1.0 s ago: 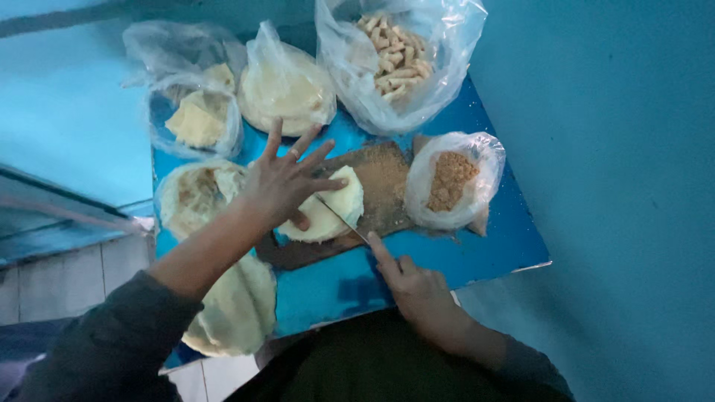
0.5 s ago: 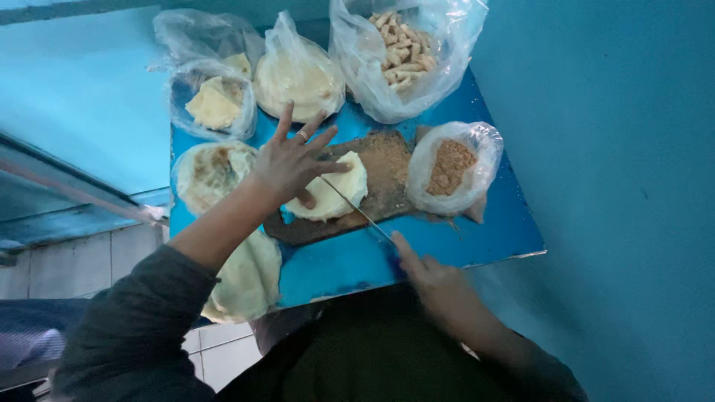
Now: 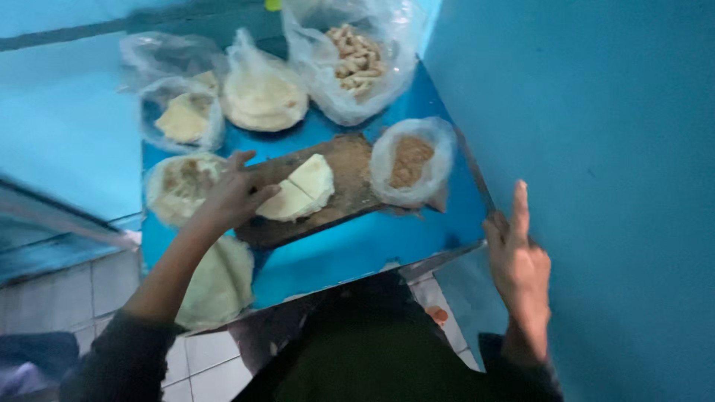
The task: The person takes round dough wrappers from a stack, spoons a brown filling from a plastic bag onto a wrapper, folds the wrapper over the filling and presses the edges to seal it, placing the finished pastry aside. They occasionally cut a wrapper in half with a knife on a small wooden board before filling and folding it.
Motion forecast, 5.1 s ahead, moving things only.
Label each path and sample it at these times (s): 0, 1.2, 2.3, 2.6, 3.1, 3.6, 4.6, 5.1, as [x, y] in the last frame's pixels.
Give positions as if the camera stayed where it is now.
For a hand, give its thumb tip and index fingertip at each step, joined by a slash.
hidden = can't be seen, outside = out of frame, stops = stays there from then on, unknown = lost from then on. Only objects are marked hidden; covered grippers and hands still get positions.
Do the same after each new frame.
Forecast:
wooden-handled knife: [487, 201] [462, 205] stops
cut dough wrapper pieces: [299, 190] [312, 173] [317, 177] [321, 175] [326, 170] [181, 101] [171, 103] [171, 103]
left hand: [283, 199]/[278, 178] [302, 154]/[279, 141] [319, 186]/[289, 179] [325, 187]/[310, 160] [324, 174]/[302, 154] [176, 89]/[173, 70] [156, 168]/[150, 163] [207, 269]/[175, 220]
right hand: [486, 230]/[513, 194] [458, 225]/[475, 190] [480, 215]/[487, 195] [483, 213]/[487, 195] [480, 201]/[481, 193] [487, 199]/[487, 193] [391, 203]/[387, 195] [337, 227]/[328, 209]

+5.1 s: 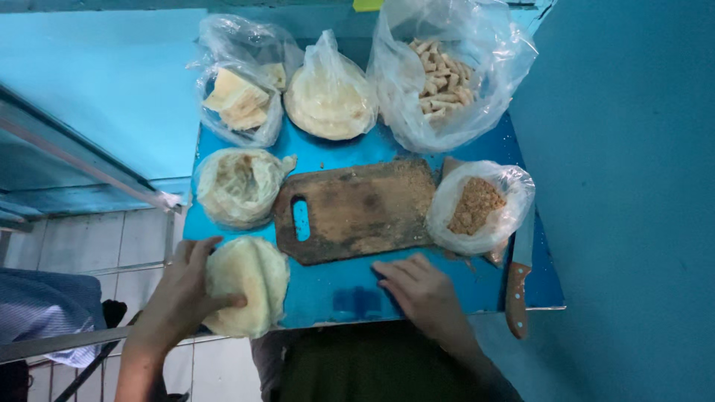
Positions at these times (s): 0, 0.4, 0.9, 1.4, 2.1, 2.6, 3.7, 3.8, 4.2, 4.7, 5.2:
stack of round dough wrappers: [242, 286] [257, 277] [275, 267] [270, 288] [258, 286] [258, 286] [258, 286] [258, 286] [258, 286] hidden hidden
round dough wrapper: hidden hidden hidden hidden [306, 241] [357, 231] [335, 251] [331, 253] [295, 287] [243, 293] [257, 296]
round dough wrapper: hidden hidden hidden hidden hidden [364, 228] [354, 242] [358, 245] [335, 286] [357, 275] [346, 259]
left hand: [241, 299]/[218, 240] [259, 269]/[271, 225] [264, 246]/[268, 231] [263, 294]/[236, 271] [282, 234]/[306, 215] [335, 227]/[332, 189] [312, 243]/[336, 230] [302, 245]/[327, 231] [264, 279]/[289, 272] [182, 290]/[216, 267] [215, 301]/[245, 279]
right hand: [385, 285]/[380, 263] [370, 251]/[370, 217] [316, 280]/[312, 222] [292, 289]/[288, 236] [346, 256]/[339, 230] [385, 220]/[381, 207] [363, 246]/[362, 224] [373, 241]/[371, 215] [347, 276]/[321, 253] [415, 264]/[404, 248] [364, 233]/[367, 222]

